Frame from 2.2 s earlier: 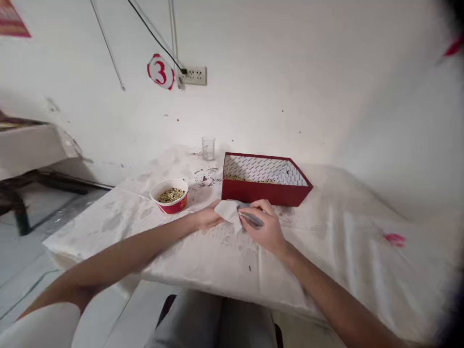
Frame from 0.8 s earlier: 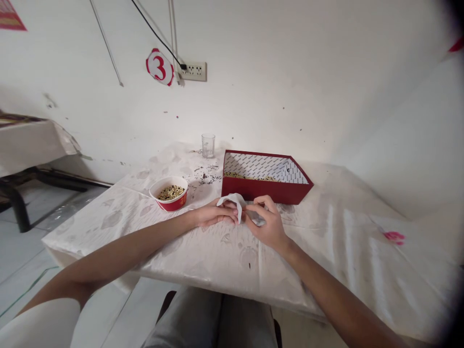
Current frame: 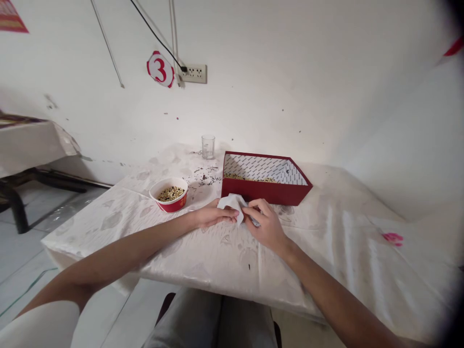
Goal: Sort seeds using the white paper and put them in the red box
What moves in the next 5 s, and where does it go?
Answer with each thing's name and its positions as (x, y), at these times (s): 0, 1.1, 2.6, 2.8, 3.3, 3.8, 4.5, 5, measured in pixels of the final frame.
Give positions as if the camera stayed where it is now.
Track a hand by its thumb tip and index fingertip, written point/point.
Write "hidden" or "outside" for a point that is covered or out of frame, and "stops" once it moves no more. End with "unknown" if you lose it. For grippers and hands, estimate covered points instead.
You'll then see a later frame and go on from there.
white paper tissue: (232, 204) (232, 205) hidden (224, 221) (231, 219) (224, 204) (233, 208) (231, 212)
right hand: (248, 213)/(240, 212) (245, 216)/(241, 215) (178, 189)/(184, 192) (166, 185)/(177, 190) (243, 175)/(245, 178) (251, 190)/(247, 188) (247, 188)/(248, 190) (246, 175)/(248, 176)

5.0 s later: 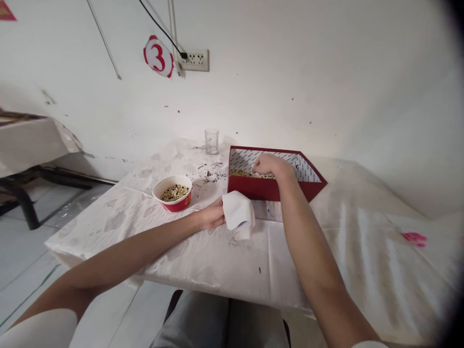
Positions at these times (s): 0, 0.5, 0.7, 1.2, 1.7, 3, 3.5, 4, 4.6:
left hand: (241, 209)/(242, 202) (244, 215)/(245, 205) (244, 213)/(247, 206) (244, 211)/(250, 208) (244, 213)/(249, 206) (245, 215)/(247, 212) (246, 213)/(247, 212) (246, 211)/(248, 210) (245, 221)/(245, 209)
right hand: (254, 172)/(256, 173) (246, 201)/(250, 207) (258, 214)/(256, 214) (254, 211)/(257, 217) (252, 212)/(250, 211) (252, 211)/(251, 210) (254, 211)/(251, 209) (253, 212)/(249, 208) (253, 215)/(249, 213)

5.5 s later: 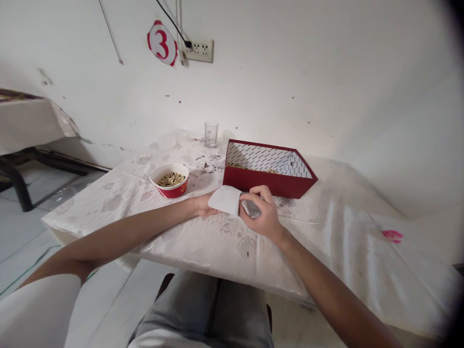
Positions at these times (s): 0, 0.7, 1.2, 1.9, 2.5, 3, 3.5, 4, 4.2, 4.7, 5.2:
right hand: (242, 205)/(240, 200) (243, 203)/(240, 198) (244, 200)/(240, 197) (243, 200)/(240, 200) (245, 195)/(243, 196) (244, 197)/(239, 196) stops

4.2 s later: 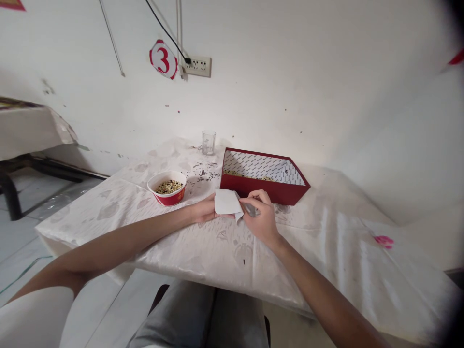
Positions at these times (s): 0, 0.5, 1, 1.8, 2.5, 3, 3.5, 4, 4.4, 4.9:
right hand: (241, 203)/(238, 202) (240, 205)/(236, 202) (240, 206)/(237, 204) (239, 207)/(235, 204) (176, 182)/(171, 181) (245, 171)/(245, 171) (247, 189)/(245, 190) (243, 185)/(245, 187) (243, 150)/(242, 155) (243, 198)/(239, 197)

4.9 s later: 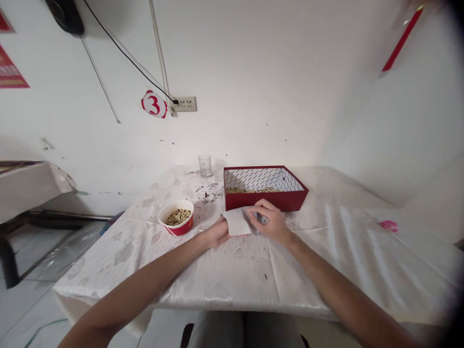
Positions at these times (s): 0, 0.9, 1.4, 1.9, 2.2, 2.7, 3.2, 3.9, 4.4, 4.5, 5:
white paper tissue: (239, 221) (237, 223) (236, 222) (237, 221) (237, 221) (237, 222) (237, 222) (237, 223) (236, 219) (234, 217) (229, 217)
left hand: (244, 222)/(246, 214) (242, 222)/(242, 215) (242, 221)/(243, 215) (242, 221)/(242, 215) (241, 221)/(241, 212) (241, 221)/(242, 214) (241, 222)/(242, 213) (242, 221)/(242, 216) (231, 212)/(237, 211) (230, 210)/(236, 209) (235, 216)/(238, 214)

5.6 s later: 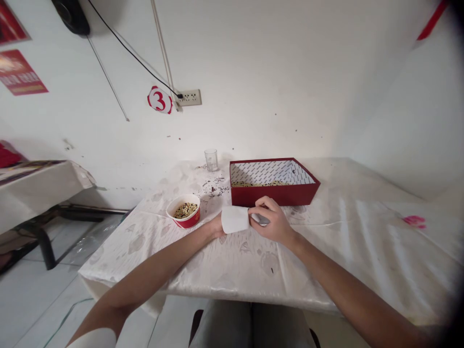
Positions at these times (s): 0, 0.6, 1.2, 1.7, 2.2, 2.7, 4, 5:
white paper tissue: (235, 219) (237, 212) (236, 213) (236, 211) (234, 208) (235, 214) (236, 214) (238, 210)
left hand: (242, 216)/(243, 214) (241, 207)/(248, 203) (244, 213)/(246, 209) (244, 211)/(246, 207) (245, 211)/(246, 209) (243, 214)/(245, 210) (242, 212)/(242, 209) (242, 210)/(245, 204)

